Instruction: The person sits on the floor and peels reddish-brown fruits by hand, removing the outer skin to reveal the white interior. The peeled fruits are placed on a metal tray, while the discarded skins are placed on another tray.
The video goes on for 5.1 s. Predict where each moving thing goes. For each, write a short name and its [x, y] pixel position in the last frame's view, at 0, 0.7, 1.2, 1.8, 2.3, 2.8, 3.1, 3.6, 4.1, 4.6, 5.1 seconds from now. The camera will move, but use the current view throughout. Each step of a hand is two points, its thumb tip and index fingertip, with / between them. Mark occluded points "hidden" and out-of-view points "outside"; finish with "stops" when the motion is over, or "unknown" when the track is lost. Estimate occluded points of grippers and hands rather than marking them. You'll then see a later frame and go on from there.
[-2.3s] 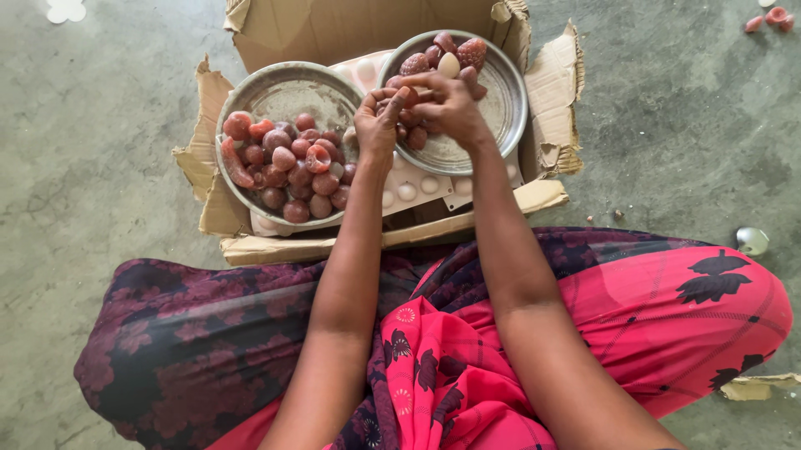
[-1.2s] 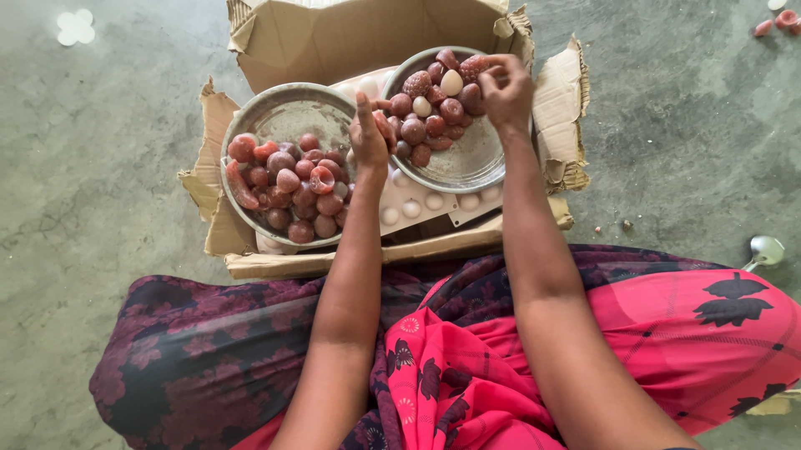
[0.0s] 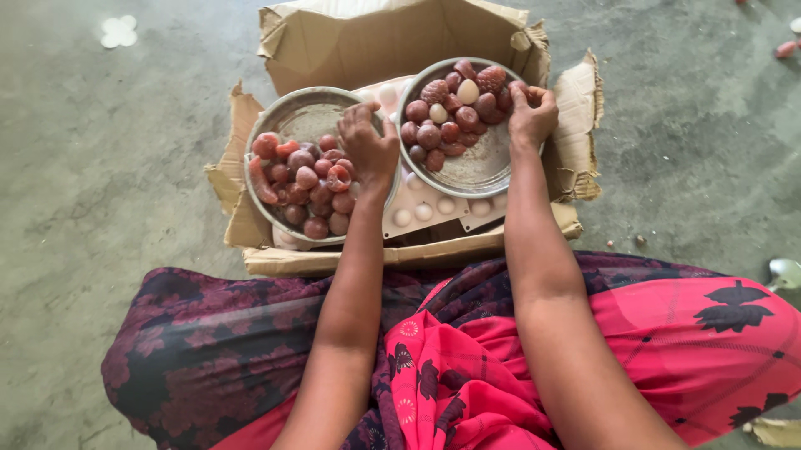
handful of reddish-brown fruits: hidden hidden hidden hidden [353, 162] [353, 153] [351, 152] [346, 153] [377, 141] [407, 134] [403, 131]
small grey fruit: hidden hidden hidden hidden hidden [375, 157] [371, 159] [368, 155] [400, 122] [453, 119] [496, 116]
small red fruit: [518, 89] [510, 90] [502, 99] stops
left hand: [386, 119]/[376, 107] [369, 155]/[363, 144] [345, 178]/[316, 148] [352, 200]/[334, 143] [357, 199]/[335, 136] [360, 169]/[344, 136] [341, 141]/[342, 133] [339, 136]/[346, 141] [359, 123]/[390, 116] [384, 116]/[409, 99] [379, 117]/[397, 99]
right hand: [514, 87]/[525, 93] [510, 102]/[530, 87] [365, 153]/[367, 124] [357, 204]/[357, 150] [359, 192]/[366, 143] [367, 175]/[359, 143] [367, 179]/[359, 135] [354, 177]/[347, 141] [388, 145]/[378, 109] [539, 101]/[535, 91] [537, 120]/[537, 95]

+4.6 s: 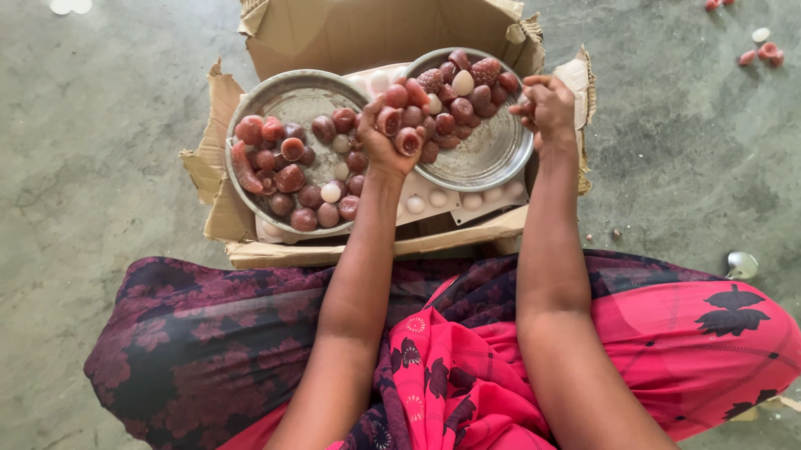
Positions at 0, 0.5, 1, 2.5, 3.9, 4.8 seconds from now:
small grey fruit: [448, 104] [489, 104] [520, 104] [519, 102] hidden hidden
left hand: [377, 96]/[403, 80] [371, 96]/[389, 79] stops
right hand: [530, 91]/[527, 80] [525, 110]/[526, 85] [520, 115]/[515, 86] [519, 110]/[519, 82] [516, 112]/[520, 103] [505, 116]/[516, 114]

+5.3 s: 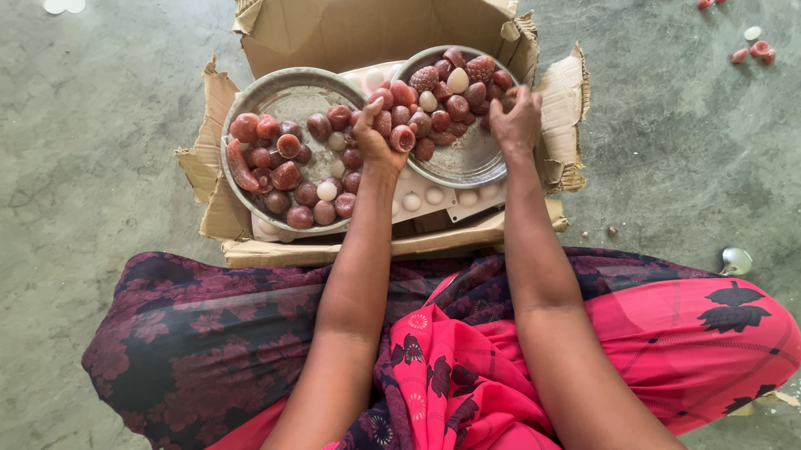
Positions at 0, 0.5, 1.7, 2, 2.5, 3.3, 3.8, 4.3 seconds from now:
handful of reddish-brown fruits: [393, 114] [412, 121] [413, 118] [415, 118] [419, 120] [407, 125] stops
left hand: [379, 100]/[388, 81] [402, 89]/[418, 91] [407, 93]/[406, 84] [412, 94]/[412, 80] [419, 98]/[415, 91] [390, 93]/[410, 92] stops
right hand: [498, 103]/[510, 97] [413, 110]/[406, 73] [471, 140]/[474, 133] [478, 139]/[481, 125] [452, 105]/[463, 94] [470, 134]/[477, 125] [461, 145]/[456, 130] [457, 152]/[469, 122]

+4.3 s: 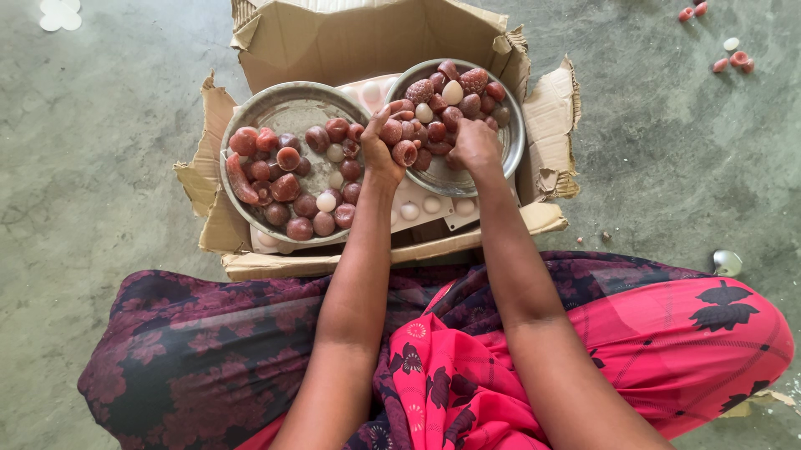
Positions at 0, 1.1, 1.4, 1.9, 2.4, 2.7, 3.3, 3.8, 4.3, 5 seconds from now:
handful of reddish-brown fruits: [400, 134] [408, 134] [417, 139] [405, 134] [407, 135] [412, 136] [395, 140] [400, 139] hidden hidden
left hand: [384, 107]/[401, 104] [385, 104]/[399, 102] [410, 109]/[422, 109] [395, 123]/[401, 104] [398, 105]/[401, 103] [410, 107]/[408, 117] [373, 100]/[391, 112] [377, 102]/[397, 109] [429, 105]/[417, 102] [358, 133]/[347, 112]
right hand: [450, 161]/[461, 132] [452, 137]/[467, 121] [420, 137]/[411, 112] [449, 140]/[459, 129] [444, 169]/[451, 148] [433, 148]/[440, 132] [425, 166]/[427, 166] [415, 172]/[427, 158] [425, 152]/[423, 142] [446, 168]/[453, 160]

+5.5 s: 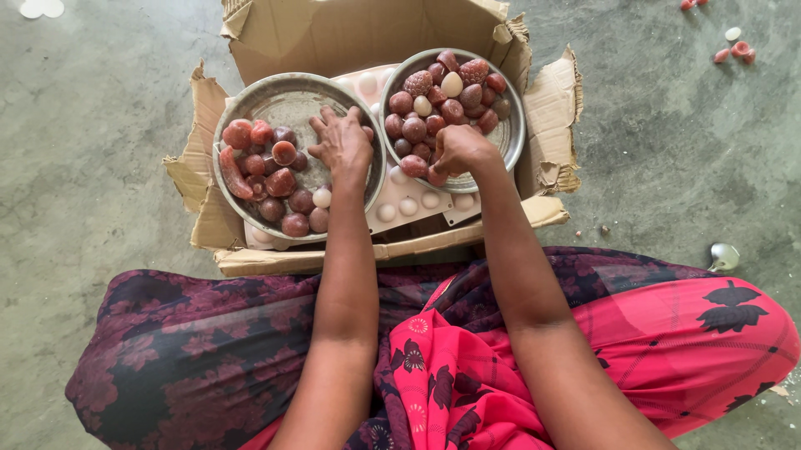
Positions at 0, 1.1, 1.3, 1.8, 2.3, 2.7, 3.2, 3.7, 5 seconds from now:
small reddish-brown fruit: hidden [472, 156] [472, 170] [457, 178] stops
red oval fruit: hidden hidden hidden [393, 111] [426, 111] [430, 112] [444, 117] [486, 153] [479, 154]
dark purple fruit: hidden hidden hidden hidden hidden hidden hidden [426, 128] [503, 140]
left hand: [367, 133]/[362, 119] [381, 152]/[383, 121] [381, 139]/[380, 119] [402, 138]/[395, 102] [442, 111]/[430, 100] [443, 116]/[436, 104] [448, 130]/[447, 107] [435, 133]/[442, 102] [364, 161]/[347, 125]
right hand: [438, 175]/[444, 167] [450, 146]/[456, 148] [469, 175]/[474, 168] [447, 145]/[453, 133] [469, 147]/[473, 142] [484, 160]/[479, 155] [462, 117]/[459, 119] [484, 158]/[491, 149] [493, 143]/[516, 130]

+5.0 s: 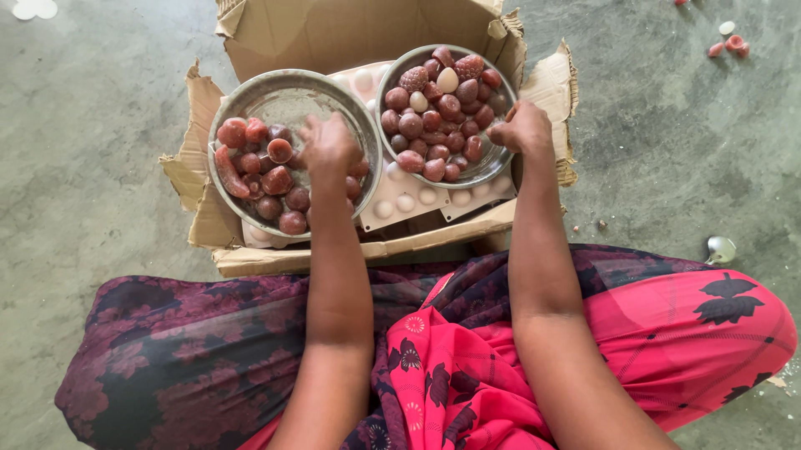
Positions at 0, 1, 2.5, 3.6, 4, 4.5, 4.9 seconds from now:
small cream fruit: hidden hidden [404, 96] [455, 109] [490, 148] stops
round reddish fruit: [347, 208] [347, 208] [347, 208] [347, 208] [347, 208] [347, 208] [375, 180]
left hand: [357, 158]/[339, 122] [342, 161]/[345, 141] [413, 102]/[406, 85] [414, 126]/[381, 105] [338, 208]/[319, 182] [345, 200]/[335, 157] [345, 179]/[335, 145]
right hand: [488, 136]/[511, 123] [368, 155]/[366, 135] [488, 115]/[487, 107] [449, 119]/[458, 97] [485, 145]/[498, 135] [474, 128]/[484, 122] [358, 169]/[351, 147]

